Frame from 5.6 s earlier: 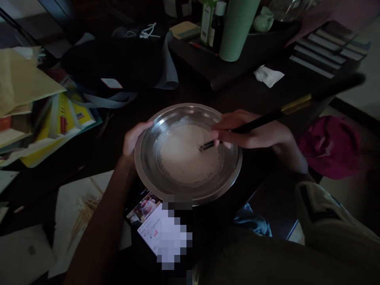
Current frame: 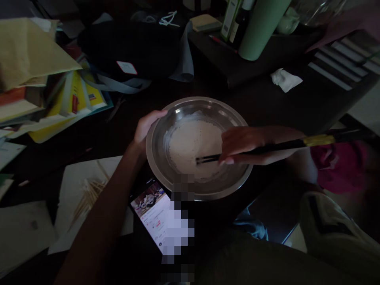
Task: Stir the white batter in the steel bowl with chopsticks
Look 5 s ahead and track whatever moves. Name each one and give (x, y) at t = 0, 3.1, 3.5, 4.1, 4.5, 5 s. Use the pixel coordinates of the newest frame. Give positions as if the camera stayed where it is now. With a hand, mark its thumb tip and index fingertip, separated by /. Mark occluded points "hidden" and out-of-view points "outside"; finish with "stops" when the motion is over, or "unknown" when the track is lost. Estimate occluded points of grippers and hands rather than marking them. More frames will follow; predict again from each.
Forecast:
pair of black chopsticks with gold bands: hidden (270, 150) (279, 148) (257, 140) (267, 138) (260, 141)

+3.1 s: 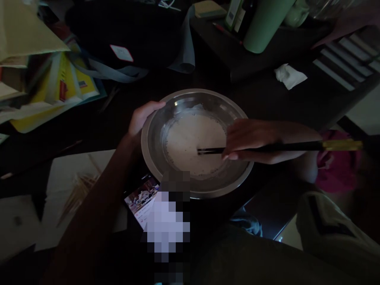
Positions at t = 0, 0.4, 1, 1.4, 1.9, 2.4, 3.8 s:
pair of black chopsticks with gold bands: (273, 147) (283, 146) (261, 136) (272, 135) (263, 138) (262, 136) (271, 119)
left hand: (163, 103)/(174, 102) (161, 104)/(171, 105) (161, 103)/(171, 108) (162, 103)/(168, 111) (160, 103)/(174, 105) (161, 102)/(172, 108) (160, 106)/(167, 106)
right hand: (229, 156)/(224, 161) (237, 158)/(231, 164) (222, 145)/(213, 150) (232, 148)/(230, 154) (229, 150)/(229, 156) (221, 148)/(229, 155) (219, 143)/(222, 151)

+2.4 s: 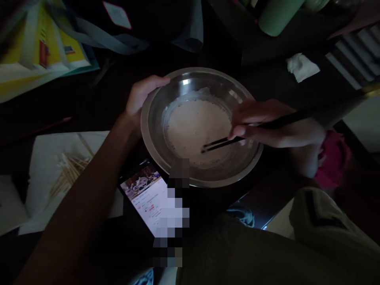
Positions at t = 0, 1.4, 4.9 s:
pair of black chopsticks with gold bands: (279, 123) (289, 105) (255, 113)
right hand: (231, 134)/(236, 143) (229, 128)/(229, 139) (219, 136)/(211, 141)

